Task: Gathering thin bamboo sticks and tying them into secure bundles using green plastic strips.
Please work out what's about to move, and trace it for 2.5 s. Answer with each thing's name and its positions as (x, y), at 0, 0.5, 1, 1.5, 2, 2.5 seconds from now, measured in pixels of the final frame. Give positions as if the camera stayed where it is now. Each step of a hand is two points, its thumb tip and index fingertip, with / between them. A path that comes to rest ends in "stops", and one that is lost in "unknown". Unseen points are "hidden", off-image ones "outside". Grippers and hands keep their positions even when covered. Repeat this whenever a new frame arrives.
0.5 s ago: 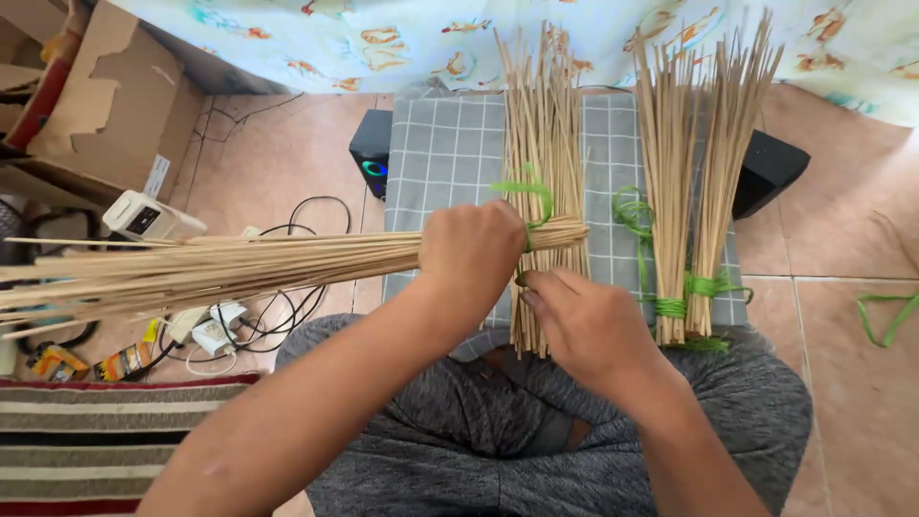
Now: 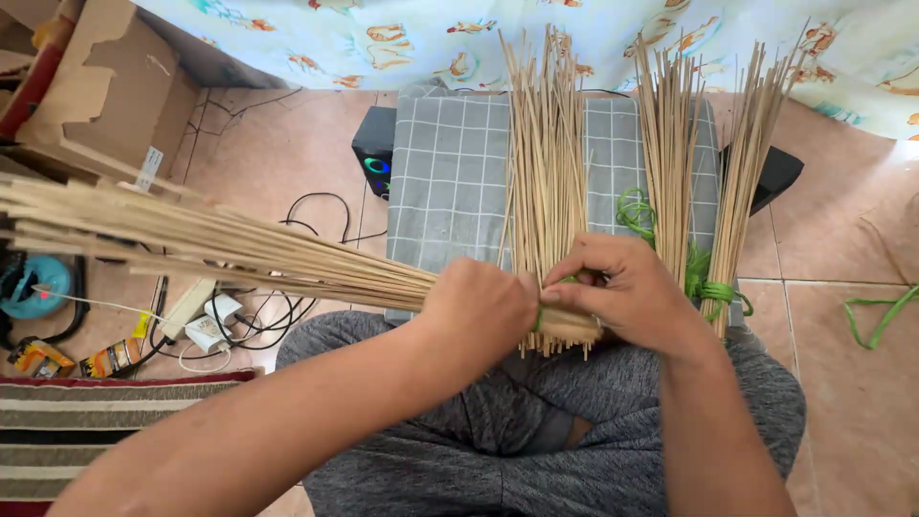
bundle of thin bamboo sticks: (294, 267) (342, 308) (250, 258) (256, 209) (293, 291) (318, 279)
green plastic strip: (540, 313) (514, 270) (432, 182) (538, 276) (540, 279) (567, 313)
left hand: (502, 296)/(500, 306) (478, 294)/(461, 293) (461, 238)/(396, 193) (481, 281)/(474, 284) (498, 285)/(489, 282) (515, 290)/(516, 293)
right hand: (550, 291)/(546, 284) (533, 270)/(529, 269) (485, 324)/(480, 308) (592, 314)/(581, 290) (547, 385)/(534, 363) (559, 324)/(544, 322)

